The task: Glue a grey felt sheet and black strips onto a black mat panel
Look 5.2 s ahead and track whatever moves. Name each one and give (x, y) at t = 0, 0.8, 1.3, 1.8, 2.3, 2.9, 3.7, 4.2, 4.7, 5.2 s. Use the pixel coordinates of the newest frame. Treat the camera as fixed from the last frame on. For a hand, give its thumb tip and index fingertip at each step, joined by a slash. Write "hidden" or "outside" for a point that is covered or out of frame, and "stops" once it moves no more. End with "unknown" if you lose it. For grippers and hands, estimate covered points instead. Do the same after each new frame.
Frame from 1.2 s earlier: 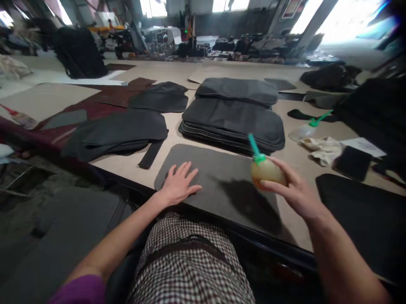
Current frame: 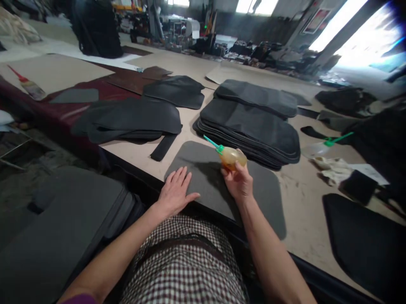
amber glue bottle with green nozzle: (232, 158) (197, 168) (198, 158) (208, 142) (217, 142) (257, 155) (319, 182) (334, 200) (346, 227) (363, 267)
left hand: (199, 194)/(191, 174) (215, 186)/(220, 176) (220, 190)/(216, 172) (222, 189)/(220, 172) (221, 189)/(218, 170) (218, 188)/(218, 171) (217, 175)/(216, 160) unknown
right hand: (234, 162)/(235, 153) (193, 173)/(198, 158) (194, 160)/(200, 150) (203, 142)/(212, 135) (212, 140)/(221, 136) (253, 153)/(262, 150) (317, 177)/(324, 179) (338, 198)/(344, 198) unknown

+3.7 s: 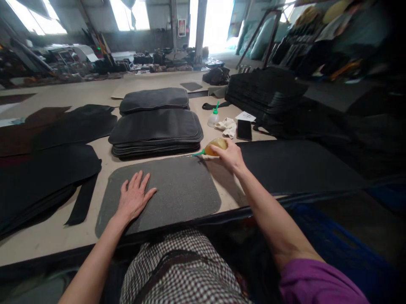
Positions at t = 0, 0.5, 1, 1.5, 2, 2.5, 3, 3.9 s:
amber glue bottle with green nozzle: (215, 148) (227, 155) (236, 172) (250, 195) (134, 207) (134, 208) (202, 198) (225, 199)
right hand: (211, 146)/(218, 143) (226, 154)/(231, 150) unknown

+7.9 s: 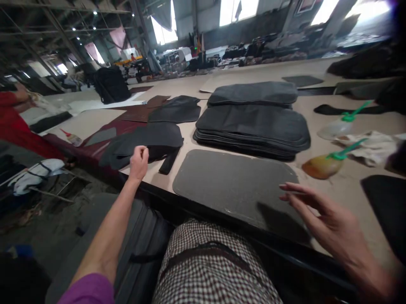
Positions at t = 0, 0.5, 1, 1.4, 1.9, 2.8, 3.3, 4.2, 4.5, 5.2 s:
black fabric strip: (157, 153) (228, 215) (244, 214) (247, 215) (256, 203) (254, 196) (253, 197) (253, 194) stops
left hand: (145, 150)/(146, 150) (217, 203)/(219, 201) (237, 192)/(230, 195) (237, 168)/(234, 172) (259, 165)/(256, 167) (260, 161)/(256, 162) (259, 162)/(257, 162) (258, 169)/(258, 166) (257, 169)/(257, 167) (163, 170)/(164, 170)
right hand: (287, 196)/(283, 187) (221, 225)/(221, 197) unknown

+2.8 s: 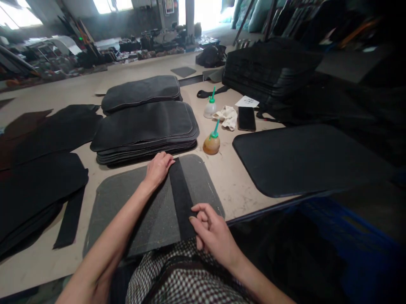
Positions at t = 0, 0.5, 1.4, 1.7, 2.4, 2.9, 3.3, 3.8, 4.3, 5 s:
black fabric strip: (70, 218) (70, 218) (70, 218) (70, 218) (69, 217) outside (115, 302) (125, 243) (123, 209) (121, 211)
left hand: (174, 162)/(173, 162) (175, 162)/(173, 162) (175, 170)/(175, 166) (175, 170)/(175, 167) (57, 245)/(61, 242) outside (68, 295)/(97, 261) (102, 211)/(107, 210) (125, 174)/(125, 175) (126, 174)/(126, 170)
right hand: (191, 216)/(192, 213) (191, 218)/(192, 216) (190, 224)/(190, 220) (190, 224)/(189, 221) (194, 225)/(184, 221) (177, 226)/(172, 218) outside/(108, 297) (130, 245)/(128, 232) (123, 228)/(121, 221) (121, 228)/(119, 223)

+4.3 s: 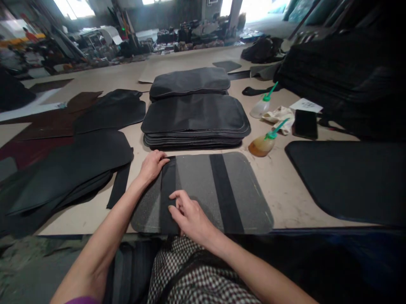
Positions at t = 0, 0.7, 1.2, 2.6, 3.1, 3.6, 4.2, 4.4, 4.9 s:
black fabric strip: (168, 191) (166, 192) (164, 194) (230, 216) stops
black mat panel with printed lettering: (352, 180) (352, 180) (352, 180) outside outside outside (337, 212) (333, 209) (316, 214)
left hand: (168, 158)/(167, 160) (168, 159)/(168, 155) (169, 169)/(170, 163) unknown
right hand: (173, 208)/(170, 201) (169, 207)/(167, 202) (165, 218)/(165, 216) (337, 199)/(341, 183) (357, 188)/(349, 188) (387, 198)/(372, 198) outside outside outside

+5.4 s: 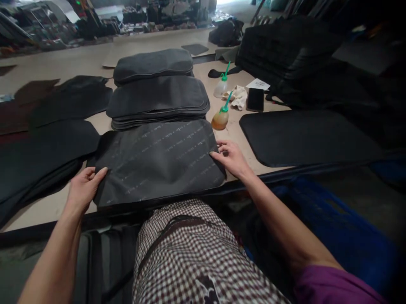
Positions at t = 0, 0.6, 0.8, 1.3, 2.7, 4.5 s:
black mat panel with printed lettering: (159, 162) (164, 165) (166, 165) (165, 165) (166, 165) (158, 168)
left hand: (107, 170)/(102, 172) (113, 173)/(107, 175) stops

